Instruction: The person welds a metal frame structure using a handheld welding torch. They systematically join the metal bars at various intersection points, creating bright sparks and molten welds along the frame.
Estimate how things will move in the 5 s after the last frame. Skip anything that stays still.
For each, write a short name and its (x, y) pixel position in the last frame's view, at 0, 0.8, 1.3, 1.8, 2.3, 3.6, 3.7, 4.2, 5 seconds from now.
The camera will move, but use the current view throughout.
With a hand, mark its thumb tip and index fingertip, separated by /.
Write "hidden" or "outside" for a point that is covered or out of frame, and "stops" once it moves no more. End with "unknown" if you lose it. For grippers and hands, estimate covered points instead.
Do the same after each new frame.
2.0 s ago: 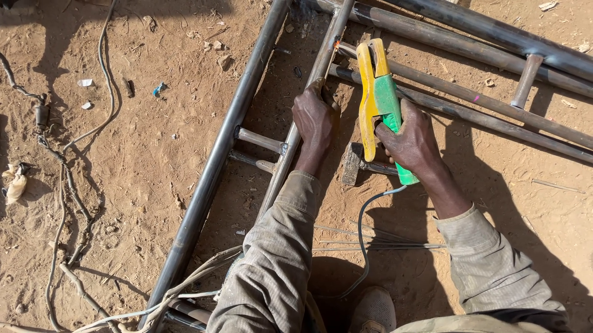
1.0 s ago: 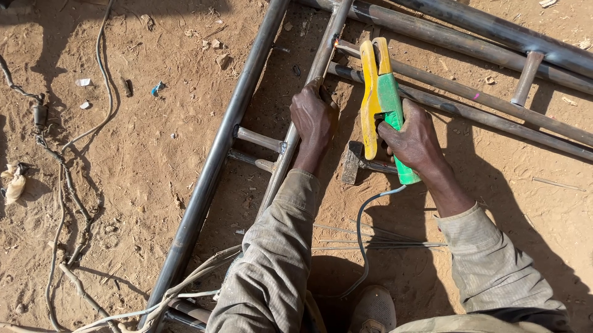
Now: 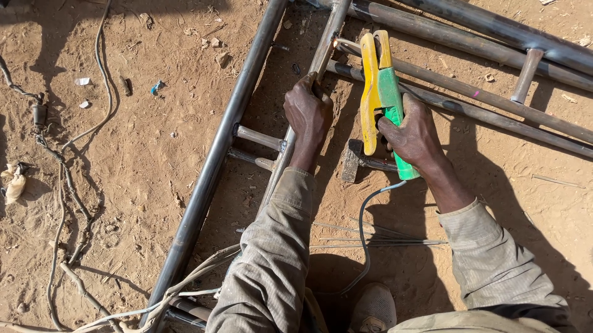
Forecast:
thin metal filler rod: (325, 57) (321, 57) (320, 57) (319, 55) (309, 48) (313, 47) stops
left hand: (316, 85)/(320, 78) (309, 81)/(310, 73) (307, 83)/(310, 77) (306, 81)/(308, 79) (300, 77)/(301, 79) (302, 77)/(302, 79) stops
right hand: (375, 118)/(389, 123) (374, 119)/(387, 124) (371, 120)/(385, 126) (371, 116)/(383, 121) (376, 118)/(385, 120) (375, 109)/(385, 113) (374, 108)/(386, 112) (381, 107)/(390, 110) (373, 107)/(382, 110)

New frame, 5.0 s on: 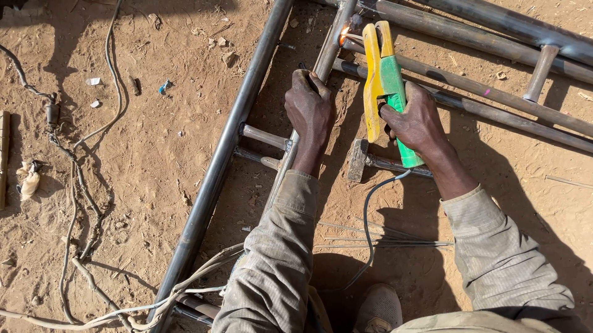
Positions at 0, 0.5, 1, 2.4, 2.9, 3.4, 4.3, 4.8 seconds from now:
yellow and green electrode holder: (388, 86) (393, 85) (391, 88) (383, 98) (381, 99) (381, 98) (422, 105) (518, 116)
thin metal filler rod: (322, 47) (322, 47) (322, 48) (323, 49) (321, 49) (322, 49) (361, 61) (362, 50)
left hand: (311, 76)/(313, 79) (311, 76)/(313, 79) (312, 77)/(314, 80) (312, 77)/(314, 79) (311, 77)/(313, 80) (312, 77)/(314, 80) (354, 92)/(350, 98) (340, 78)/(340, 81)
right hand: (381, 105)/(389, 109) (388, 106)/(397, 109) (384, 108)/(396, 112) (378, 117)/(387, 120) (378, 116)/(387, 119) (376, 117)/(388, 121) (410, 125)/(420, 129) (525, 135)/(529, 138)

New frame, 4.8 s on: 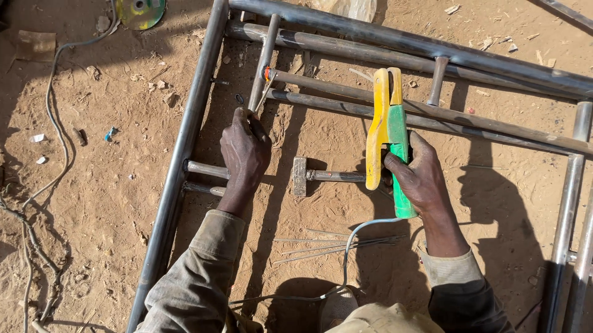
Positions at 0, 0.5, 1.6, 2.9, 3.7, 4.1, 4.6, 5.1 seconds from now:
yellow and green electrode holder: (393, 134) (480, 157) (557, 188) (526, 134) (509, 134) stops
thin metal filler rod: (265, 93) (269, 76) (408, 238) (466, 46) (431, 80) (444, 76) (441, 78) (440, 82)
left hand: (251, 118)/(253, 120) (243, 99)/(246, 101) (417, 302)/(412, 300) (447, 37)/(437, 46) (413, 63)/(404, 62) (424, 66)/(416, 62) (422, 72)/(417, 66) (423, 81)/(416, 71)
right hand: (398, 150)/(405, 150) (464, 173)/(465, 170) (544, 221)/(577, 232) (541, 159)/(549, 157) (518, 162)/(530, 155) (522, 164)/(531, 157) (527, 164)/(538, 157) (521, 160)/(528, 153)

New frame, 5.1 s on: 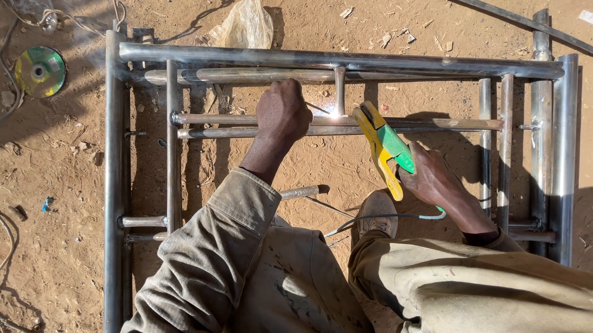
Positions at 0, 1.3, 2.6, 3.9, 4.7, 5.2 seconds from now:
thin metal filler rod: (317, 108) (322, 109) (327, 109) (329, 109) (328, 109) (324, 107)
left hand: (301, 111)/(294, 101) (305, 110)/(301, 104) (309, 107)/(305, 100) stops

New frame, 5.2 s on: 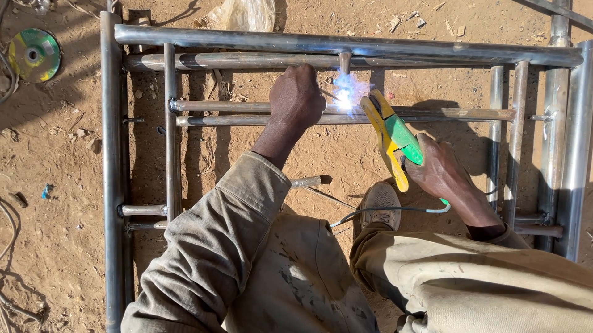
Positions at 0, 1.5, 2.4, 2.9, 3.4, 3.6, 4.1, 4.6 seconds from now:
yellow and green electrode holder: (396, 136) (393, 135) (379, 88) stops
thin metal filler rod: (328, 94) (329, 95) (309, 97) stops
left hand: (315, 95)/(309, 87) (311, 95)/(307, 85) (291, 96)/(287, 89) (293, 96)/(289, 87) (295, 95)/(291, 87) (297, 96)/(290, 86) (298, 96)/(290, 86) (293, 94)/(291, 89)
right hand: (408, 159)/(416, 148) (406, 160)/(413, 153) (387, 103)/(398, 109) (385, 108)/(395, 111) (384, 107)/(395, 109) (384, 109)/(395, 109) (385, 110)/(396, 109) (380, 104)/(401, 112)

